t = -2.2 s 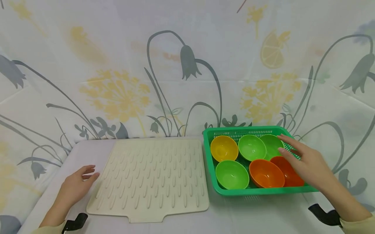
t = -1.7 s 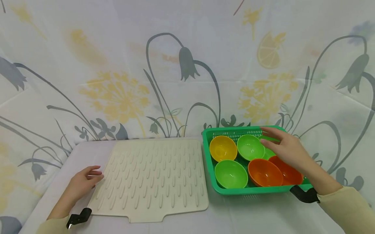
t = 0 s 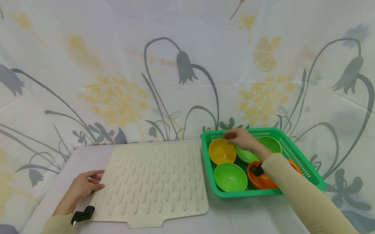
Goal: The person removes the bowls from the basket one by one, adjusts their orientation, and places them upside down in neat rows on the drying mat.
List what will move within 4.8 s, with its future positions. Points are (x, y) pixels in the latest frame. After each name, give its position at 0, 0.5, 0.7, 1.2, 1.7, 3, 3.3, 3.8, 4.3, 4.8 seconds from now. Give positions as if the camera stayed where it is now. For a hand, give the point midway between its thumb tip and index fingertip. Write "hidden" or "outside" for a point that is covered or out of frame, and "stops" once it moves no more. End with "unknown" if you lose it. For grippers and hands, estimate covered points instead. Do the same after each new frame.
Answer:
yellow plastic bowl: (222, 151) (223, 153) (223, 153) (223, 152) (223, 146) (228, 158) (221, 163) (207, 170) (191, 175) (183, 178)
left hand: (107, 177) (107, 177) (106, 177) (106, 177) (107, 177) (108, 169) (121, 165) (151, 167) (172, 172) (176, 175)
right hand: (226, 139) (226, 140) (226, 141) (226, 140) (230, 135) (238, 148) (229, 152) (216, 158) (202, 162) (195, 166)

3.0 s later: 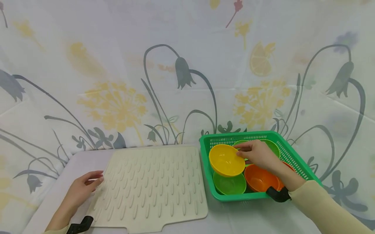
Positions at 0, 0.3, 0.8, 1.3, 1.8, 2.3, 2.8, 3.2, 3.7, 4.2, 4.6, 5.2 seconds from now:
yellow plastic bowl: (227, 161) (220, 166) (206, 173) (190, 178) (183, 181) (180, 181) (179, 179) (178, 178) (177, 176) (179, 174) (178, 173) (176, 174)
left hand: (107, 174) (120, 169) (150, 170) (172, 175) (175, 178) (173, 177) (170, 178) (170, 177) (169, 177) (170, 178) (169, 172) (171, 175)
right hand: (236, 150) (228, 155) (215, 160) (201, 165) (194, 168) (193, 168) (194, 170) (193, 171) (190, 171) (189, 169) (188, 169) (185, 173)

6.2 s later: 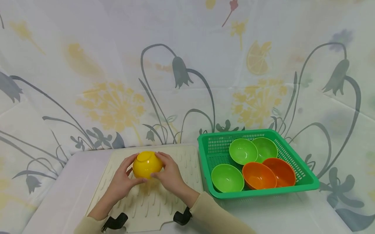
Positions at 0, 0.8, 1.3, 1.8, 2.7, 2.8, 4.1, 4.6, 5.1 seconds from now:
yellow plastic bowl: (148, 165) (130, 155) (127, 156) stops
left hand: (146, 165) (128, 155) (125, 157) stops
right hand: (156, 162) (141, 155) (138, 159) (139, 161) (163, 134) (168, 132) (221, 169) (225, 166) (229, 160)

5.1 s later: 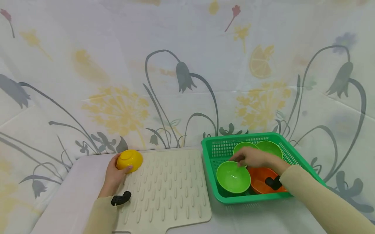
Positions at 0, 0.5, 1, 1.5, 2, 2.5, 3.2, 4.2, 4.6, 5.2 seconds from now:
green plastic bowl: (233, 177) (237, 165) (231, 162) (216, 166) (196, 175) (187, 183) (187, 184) (186, 183) (183, 184) (183, 182)
left hand: (128, 160) (128, 160) (128, 160) (128, 160) (128, 160) (128, 160) (130, 156) (174, 185) (175, 184) (173, 181)
right hand: (234, 163) (241, 153) (239, 150) (225, 154) (208, 163) (198, 171) stops

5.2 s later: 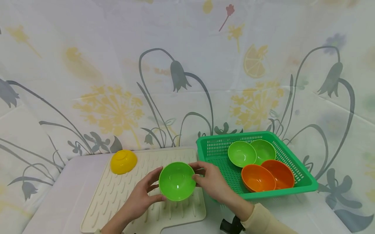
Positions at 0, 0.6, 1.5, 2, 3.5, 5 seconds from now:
green plastic bowl: (177, 181) (176, 180) (175, 175) (175, 176) (159, 170) (152, 158)
left hand: (168, 181) (167, 181) (168, 180) (167, 179) (156, 170) (151, 156)
right hand: (191, 170) (191, 171) (187, 171) (186, 171) (167, 167) (163, 160)

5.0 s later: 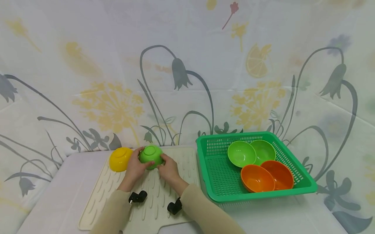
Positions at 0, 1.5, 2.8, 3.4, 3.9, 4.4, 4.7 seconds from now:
green plastic bowl: (242, 153) (242, 153) (241, 153) (240, 154) (241, 150) (240, 147) (236, 148)
right hand: (162, 159) (192, 141) (247, 145) (249, 146) (250, 143) (250, 140) (246, 141)

